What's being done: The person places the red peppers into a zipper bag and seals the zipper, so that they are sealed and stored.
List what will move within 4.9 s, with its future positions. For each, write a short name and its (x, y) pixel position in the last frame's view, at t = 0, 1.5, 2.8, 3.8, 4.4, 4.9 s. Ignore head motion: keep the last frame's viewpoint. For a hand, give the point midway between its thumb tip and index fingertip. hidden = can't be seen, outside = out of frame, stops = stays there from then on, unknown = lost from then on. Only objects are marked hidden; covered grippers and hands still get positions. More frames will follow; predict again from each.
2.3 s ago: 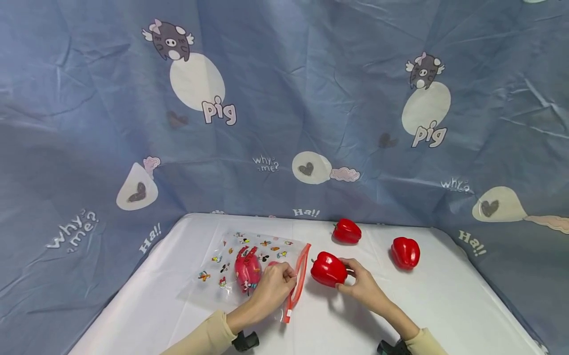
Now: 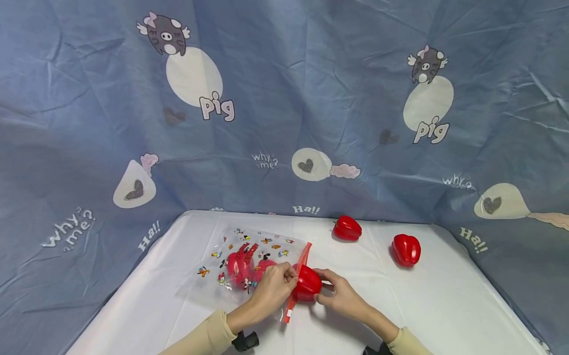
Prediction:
red bell pepper: (304, 283) (292, 283) (284, 279) (283, 274) stops
right hand: (306, 283) (293, 283) (286, 287) (290, 284) (291, 282) (288, 288)

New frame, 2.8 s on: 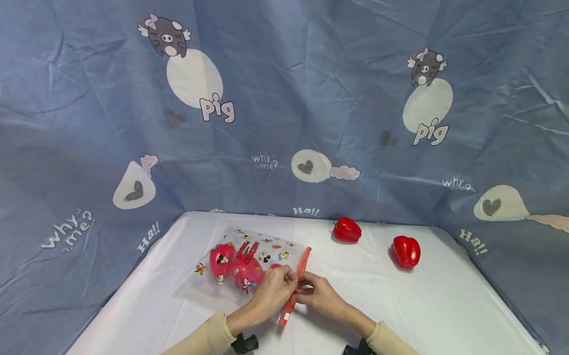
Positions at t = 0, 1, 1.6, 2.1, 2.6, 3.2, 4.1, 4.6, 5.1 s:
red bell pepper: (284, 280) (283, 276) (284, 275) (280, 275) (280, 273) (282, 268) stops
right hand: (286, 288) (290, 285) (291, 283) (287, 290) (290, 285) (290, 273) (300, 271) (308, 272) (318, 273)

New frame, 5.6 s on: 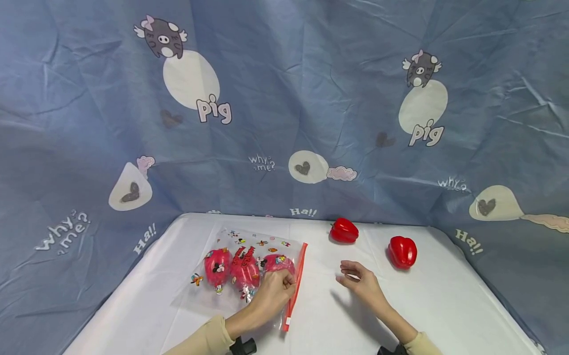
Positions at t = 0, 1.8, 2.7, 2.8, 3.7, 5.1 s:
red bell pepper: (403, 251) (401, 252) (402, 252) (402, 253) (403, 252) (367, 255)
right hand: (333, 270) (396, 245) (404, 253) (405, 254) (402, 258) (370, 258)

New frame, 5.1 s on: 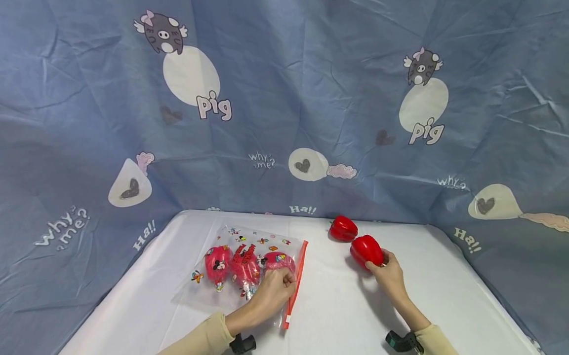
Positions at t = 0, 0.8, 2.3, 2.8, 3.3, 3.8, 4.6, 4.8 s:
red bell pepper: (367, 252) (346, 260) (318, 278) (311, 280) (308, 282) (304, 281) (297, 277) (295, 276)
right hand: (370, 256) (349, 263) (319, 281) (313, 283) (308, 284) (305, 282) (301, 280) (300, 279)

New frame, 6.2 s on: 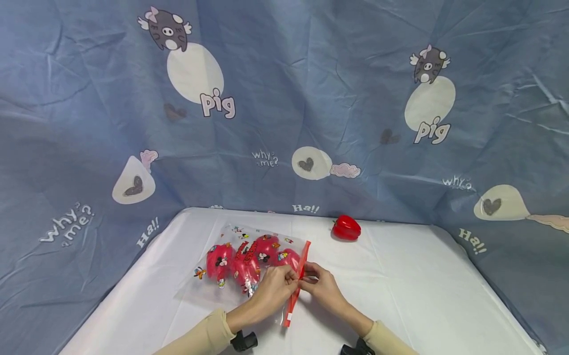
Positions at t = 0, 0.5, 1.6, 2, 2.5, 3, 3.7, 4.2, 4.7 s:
right hand: (293, 273) (290, 274) (294, 276) (302, 275) (314, 267) (331, 255) (343, 245) (350, 240) (352, 235)

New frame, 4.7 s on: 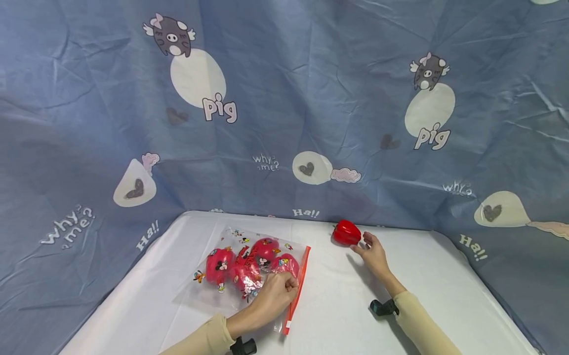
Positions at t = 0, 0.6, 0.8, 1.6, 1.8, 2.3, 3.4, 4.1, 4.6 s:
red bell pepper: (347, 234) (346, 233) (346, 233) (346, 234) (346, 235) (344, 238) (332, 256) (326, 273) (322, 281)
right hand: (352, 240) (350, 236) (350, 235) (348, 237) (349, 238) (347, 242) (335, 258) (330, 274) (324, 282)

